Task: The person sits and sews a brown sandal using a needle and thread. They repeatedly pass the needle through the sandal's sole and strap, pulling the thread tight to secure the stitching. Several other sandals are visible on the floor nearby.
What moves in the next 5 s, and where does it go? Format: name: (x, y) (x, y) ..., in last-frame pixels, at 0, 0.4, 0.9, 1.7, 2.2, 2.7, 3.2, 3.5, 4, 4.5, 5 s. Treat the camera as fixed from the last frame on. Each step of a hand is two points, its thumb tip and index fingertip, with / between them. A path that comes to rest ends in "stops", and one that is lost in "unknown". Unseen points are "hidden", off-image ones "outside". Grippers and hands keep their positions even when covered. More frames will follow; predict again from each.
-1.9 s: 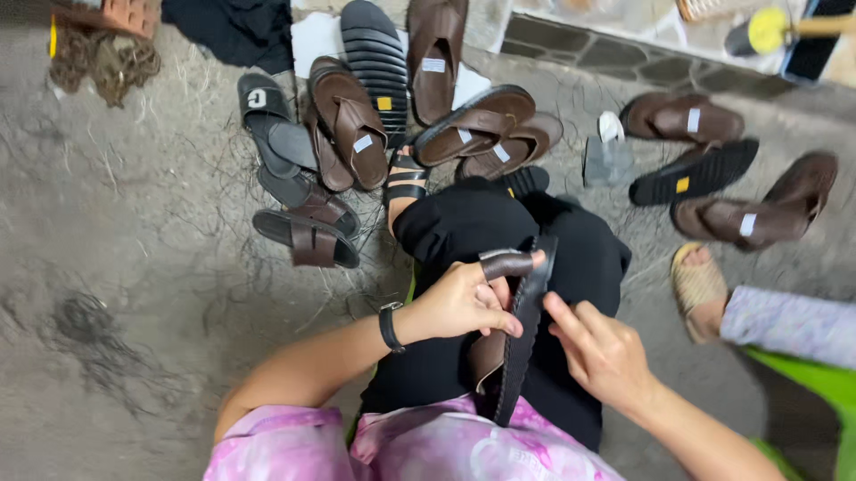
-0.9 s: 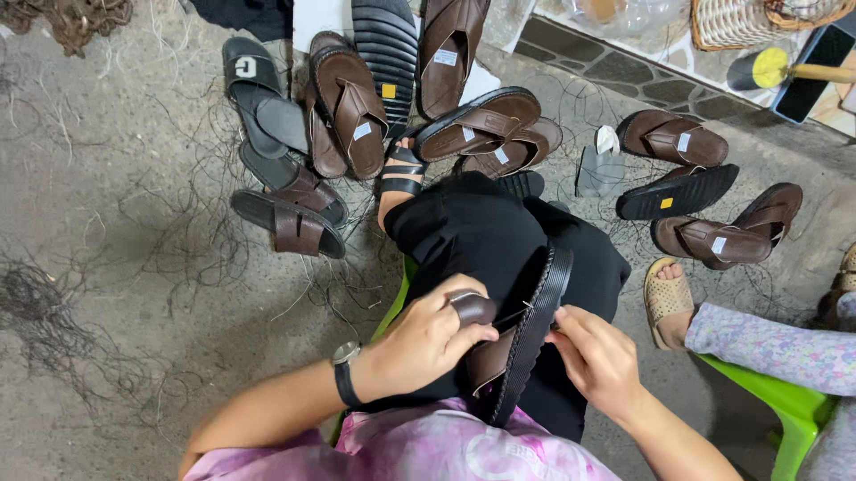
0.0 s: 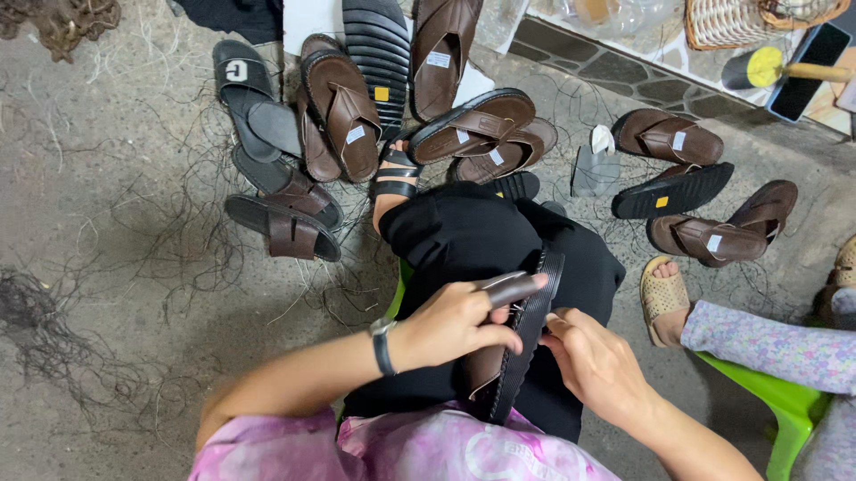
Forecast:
sewing awl with wooden handle: (538, 322) (539, 324) (545, 326) (580, 330) (638, 380) (540, 299) (548, 305) (552, 309) (561, 348) (558, 331) (555, 330)
left hand: (517, 347)/(542, 280) (479, 347)/(471, 351) (505, 322)/(511, 305) (543, 345)/(554, 290) (533, 337)/(547, 283) (487, 309)/(478, 298) (487, 326)/(482, 328) (415, 257)/(414, 230) (551, 364)/(561, 266) (524, 353)/(542, 275) (525, 353)/(532, 316)
right hand: (548, 337)/(555, 326) (547, 341)/(553, 321) (550, 344)/(555, 324) (612, 363)/(596, 321) (649, 412)/(652, 381) (537, 305)/(526, 279) (539, 305)/(526, 284) (558, 319)/(548, 279) (555, 347)/(547, 337) (570, 342)/(548, 317) (571, 342)/(555, 313)

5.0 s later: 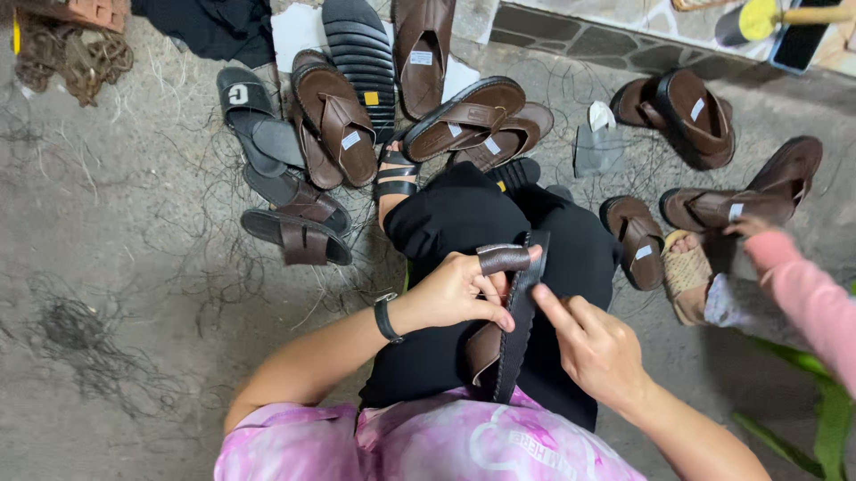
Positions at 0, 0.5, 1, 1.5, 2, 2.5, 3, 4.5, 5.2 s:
brown leather sandal with stitched black sole: (512, 321) (510, 322) (512, 318) (517, 313) (513, 318) (517, 316) (521, 320) (660, 281) (529, 239)
sewing awl with wooden handle: (546, 306) (546, 307) (534, 303) (539, 298) (537, 298) (559, 308) (579, 317) (716, 371) hidden
left hand: (514, 330)/(518, 294) (508, 329)/(529, 256) (493, 306)/(492, 314) (497, 306)/(489, 302) (494, 294)/(493, 288) (503, 297)/(496, 291) (557, 334)/(550, 276) (617, 351)/(647, 344) (439, 281)/(411, 248)
right hand: (565, 317)/(544, 289) (548, 324)/(555, 284) (533, 316)/(535, 302) (541, 314)/(539, 300) (538, 315)/(537, 301) (539, 314)/(535, 298) (572, 331)/(543, 300) (651, 374)/(708, 292) (562, 245)/(568, 218)

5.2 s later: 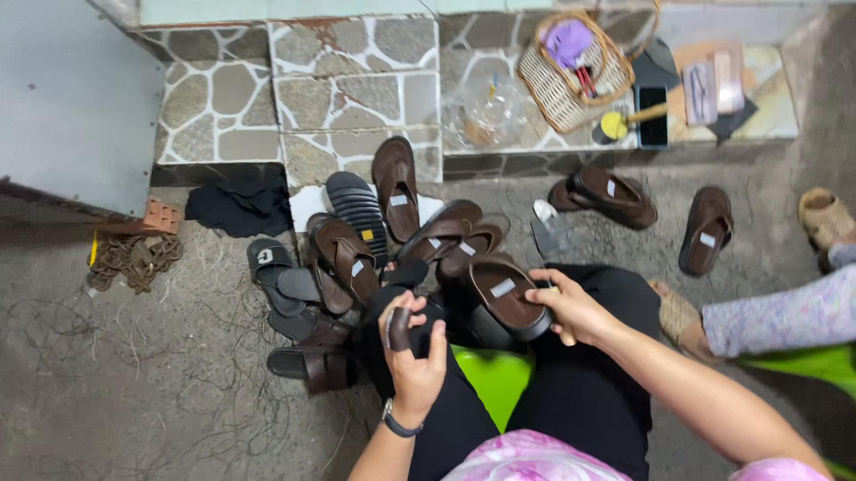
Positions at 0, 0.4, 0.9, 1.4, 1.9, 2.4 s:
brown leather sandal with stitched black sole: (506, 297) outside hidden hidden hidden hidden
brown leather sandal with yellow tie: hidden (458, 330) (458, 330) (469, 329) (555, 303) (599, 411)
left hand: (436, 324)/(410, 299) (430, 328)/(419, 310) (403, 335)/(396, 323) (401, 326)/(402, 321) (490, 368)/(483, 356) outside/(574, 454)
right hand: (529, 293)/(529, 274) outside (472, 262)/(472, 264) (456, 304)/(460, 295) (603, 288)/(589, 255) (602, 312)/(590, 306)

